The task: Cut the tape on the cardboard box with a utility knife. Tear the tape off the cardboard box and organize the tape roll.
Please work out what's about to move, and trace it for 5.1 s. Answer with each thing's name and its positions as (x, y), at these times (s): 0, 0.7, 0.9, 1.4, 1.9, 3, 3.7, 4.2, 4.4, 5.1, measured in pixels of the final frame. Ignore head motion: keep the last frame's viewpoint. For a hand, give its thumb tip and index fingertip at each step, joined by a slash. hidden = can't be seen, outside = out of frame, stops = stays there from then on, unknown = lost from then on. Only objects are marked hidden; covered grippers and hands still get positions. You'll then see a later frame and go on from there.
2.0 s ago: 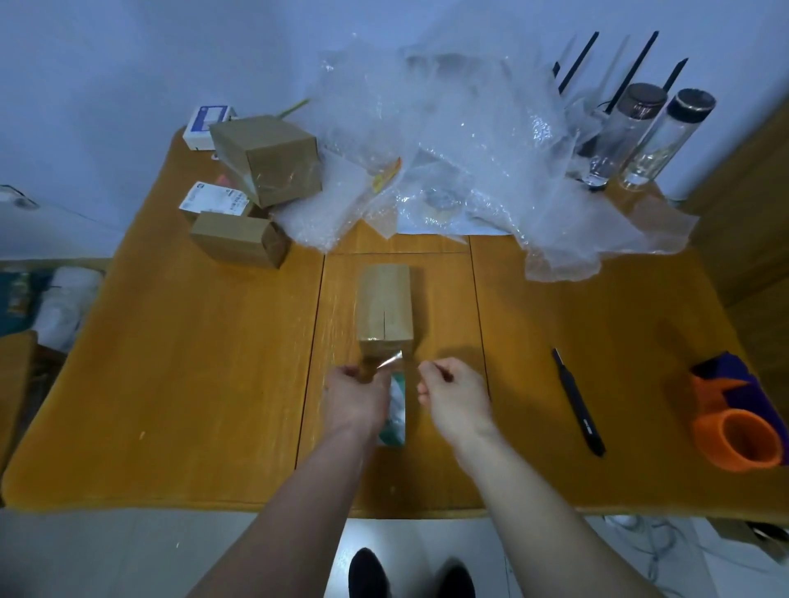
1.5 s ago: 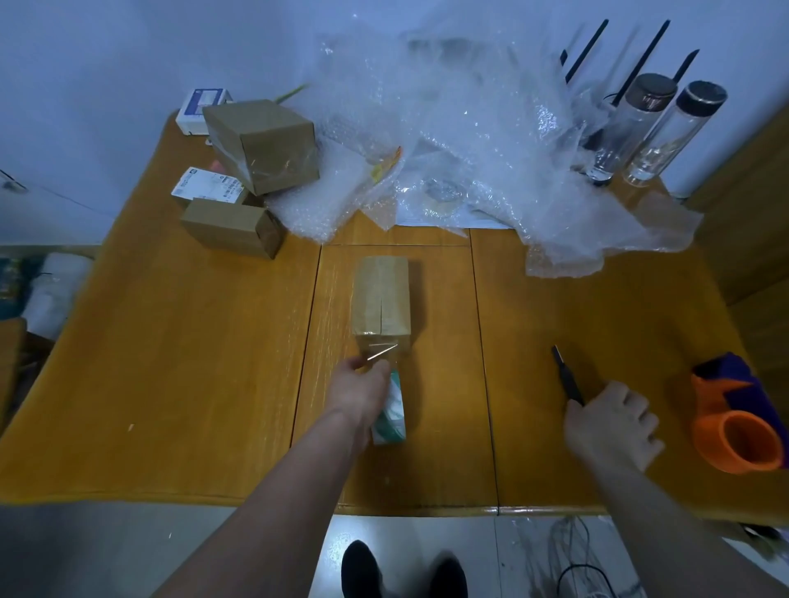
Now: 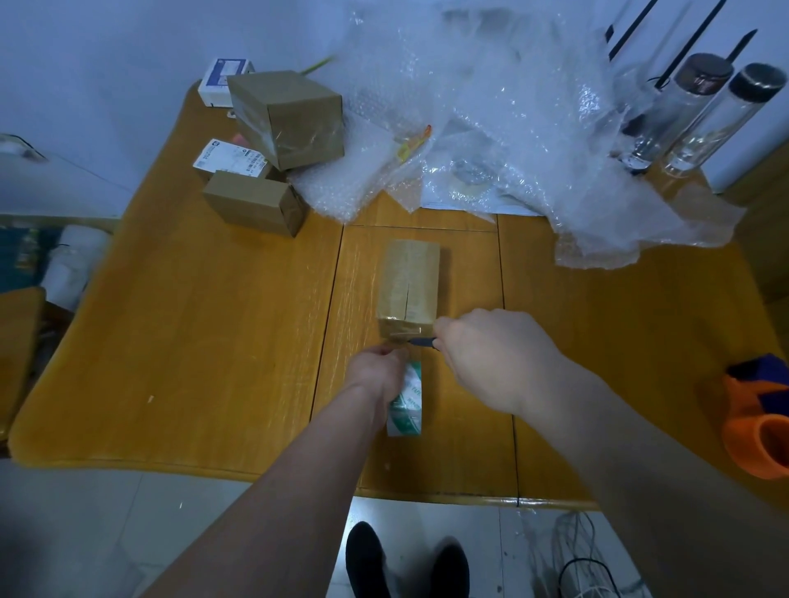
small taped cardboard box: (409, 289) (409, 289) (409, 289) (409, 289) (409, 289) (394, 293) stops
black utility knife: (429, 343) (421, 342) (425, 344) (511, 354) (595, 396) (676, 435) stops
clear tape roll with green core: (406, 399) (408, 400) (409, 400) (405, 404) (406, 412) (412, 424) stops
left hand: (406, 352)/(402, 351) (406, 351)/(405, 350) (407, 350)/(406, 348) (405, 355)/(408, 357) (407, 363)/(411, 364) (412, 371)/(415, 373) stops
right hand: (453, 339)/(448, 341) (455, 343)/(438, 346) (462, 342)/(446, 349) (522, 357)/(525, 368) (600, 428)/(617, 421) (398, 330)/(386, 304) (407, 349)/(394, 311) (404, 338)/(389, 303) (416, 335)/(389, 304) (412, 347)/(394, 303)

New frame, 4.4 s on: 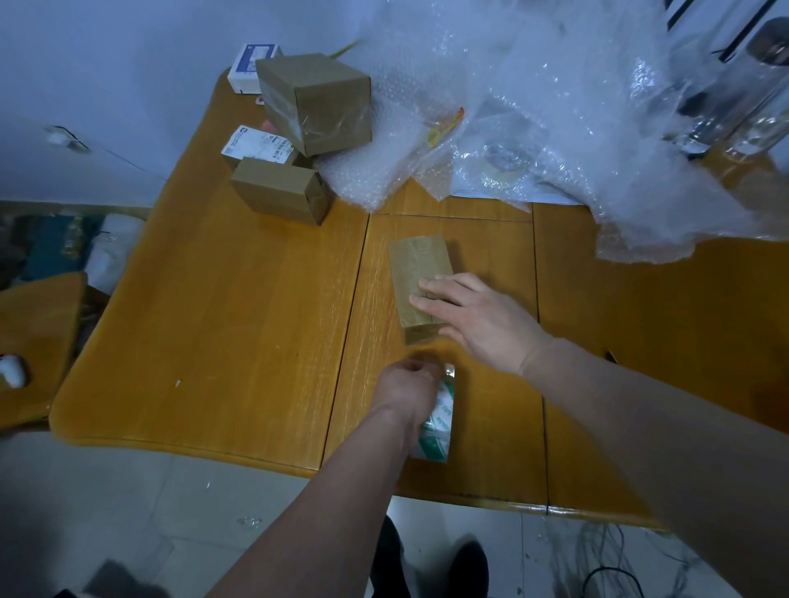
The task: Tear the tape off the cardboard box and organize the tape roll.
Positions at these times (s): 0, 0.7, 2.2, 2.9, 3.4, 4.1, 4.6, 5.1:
clear tape roll with green core: (436, 417) (438, 418) (437, 422) (523, 333) hidden hidden hidden hidden
left hand: (437, 366)/(443, 370) (440, 367)/(445, 370) (439, 366)/(443, 370) (521, 237)/(541, 251) unknown
right hand: (443, 329)/(415, 296) (438, 341)/(420, 295) (456, 332)/(420, 294) (534, 250)/(515, 201) unknown

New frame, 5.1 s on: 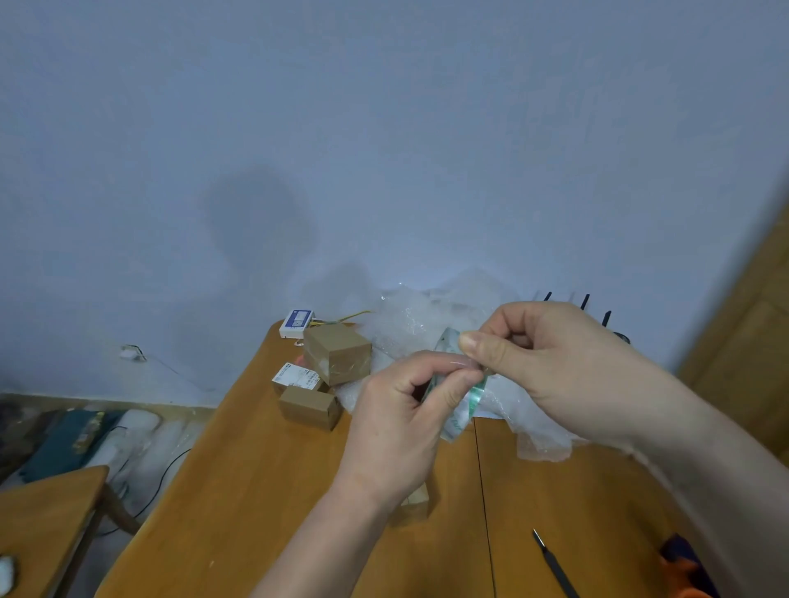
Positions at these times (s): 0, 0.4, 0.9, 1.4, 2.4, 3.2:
clear tape roll with green core: (456, 388) (462, 386) (466, 381) (476, 387) (499, 415) (506, 434)
left hand: (469, 370)/(482, 366) (470, 367)/(480, 365) (478, 360)/(489, 362) (474, 346)/(497, 358) (509, 355)/(522, 363) (504, 375)/(524, 385)
right hand: (456, 328)/(470, 365) (453, 346)/(474, 360) (469, 337)/(495, 310) (494, 337)/(484, 332) (482, 344)/(480, 357) (564, 334)/(559, 337)

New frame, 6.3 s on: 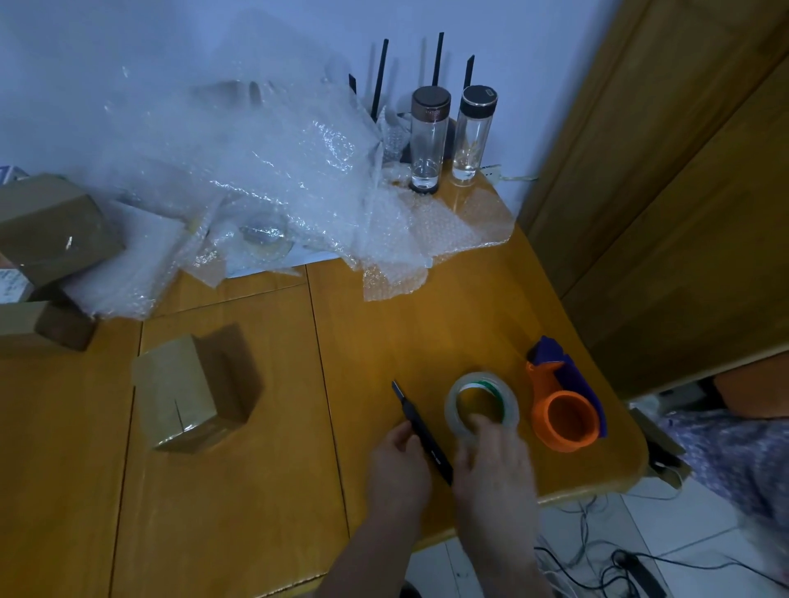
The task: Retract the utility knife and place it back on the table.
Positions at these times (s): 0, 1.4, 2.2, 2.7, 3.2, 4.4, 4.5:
black utility knife: (423, 433) (204, 328) hidden hidden (280, 387) (391, 431) (390, 432)
left hand: (412, 434)/(410, 421) (240, 302)/(283, 336) unknown
right hand: (464, 453)/(470, 428) (272, 364)/(257, 397) unknown

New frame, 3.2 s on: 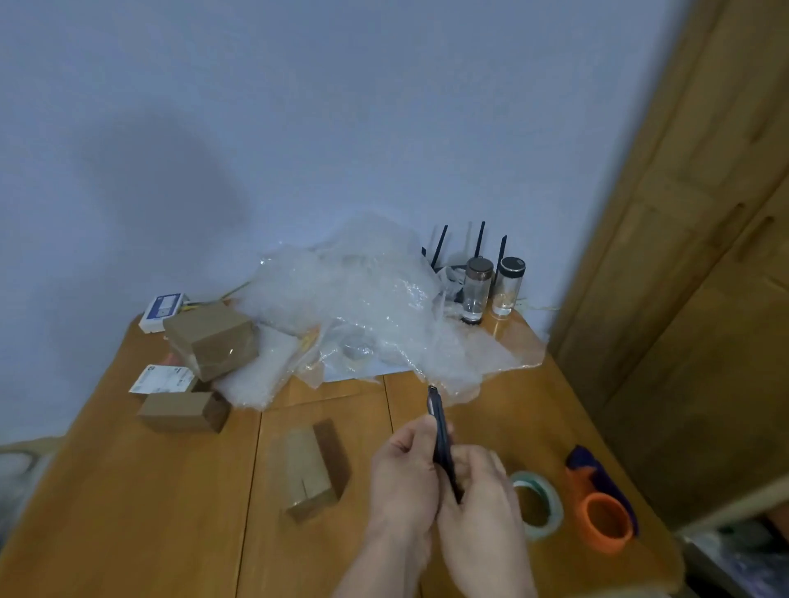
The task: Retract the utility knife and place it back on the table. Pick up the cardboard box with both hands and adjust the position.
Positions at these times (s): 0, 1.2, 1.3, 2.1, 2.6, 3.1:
small taped cardboard box: (306, 471) (306, 471) (306, 471) (303, 471) (342, 512) (341, 513)
black utility knife: (443, 444) (459, 515) (458, 516) (449, 525) stops
left hand: (432, 424)/(458, 437) (450, 530)/(452, 514) (449, 529)/(451, 515) (283, 502)/(267, 483) (317, 551)/(303, 528) (313, 557)/(297, 529)
right hand: (434, 467)/(435, 458) (457, 540)/(465, 526) (458, 541)/(465, 526) (313, 501)/(326, 479) (353, 552)/(365, 526) (355, 557)/(369, 522)

